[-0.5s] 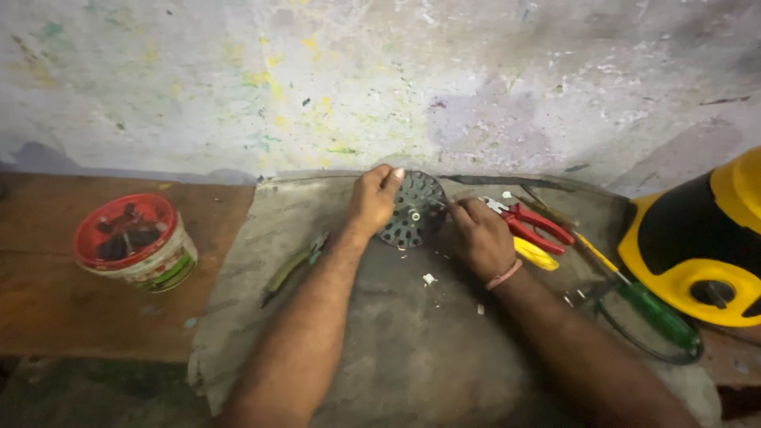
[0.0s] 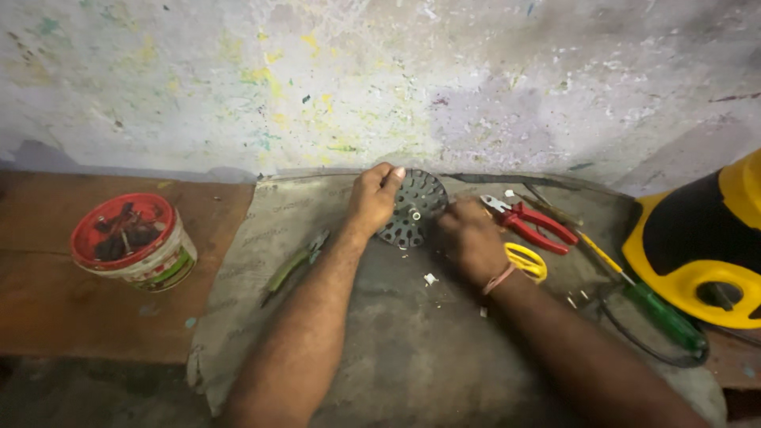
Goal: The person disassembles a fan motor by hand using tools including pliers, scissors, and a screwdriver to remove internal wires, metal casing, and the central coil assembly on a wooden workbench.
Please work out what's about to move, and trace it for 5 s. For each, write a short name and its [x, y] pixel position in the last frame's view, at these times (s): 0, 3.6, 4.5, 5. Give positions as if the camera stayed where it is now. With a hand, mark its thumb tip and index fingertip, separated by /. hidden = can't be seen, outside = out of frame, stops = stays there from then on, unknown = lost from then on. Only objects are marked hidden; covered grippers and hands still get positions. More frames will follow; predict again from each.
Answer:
round perforated metal motor core with shaft: [411, 208] [433, 236] [411, 202] [549, 186]
ring-shaped stator with copper windings: hidden hidden [354, 176] [425, 198]

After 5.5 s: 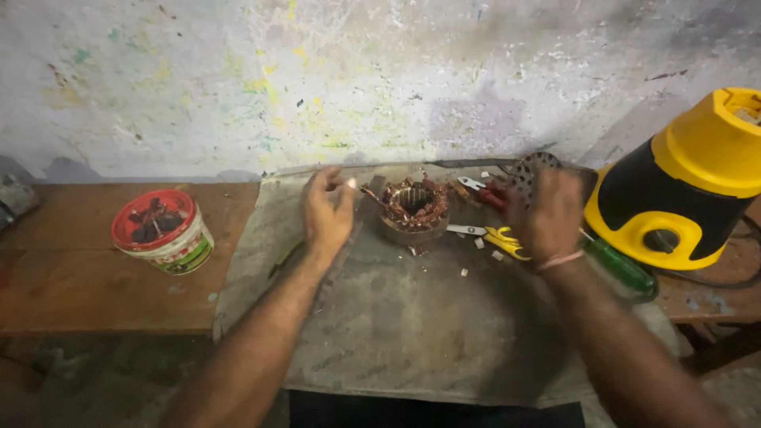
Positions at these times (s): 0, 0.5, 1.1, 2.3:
left hand: [355, 184]/[342, 169] [353, 170]/[379, 169] [333, 165]/[369, 152] [357, 174]/[372, 185]
right hand: [512, 194]/[529, 174] [452, 188]/[442, 185] [449, 192]/[427, 186] [456, 204]/[463, 191]

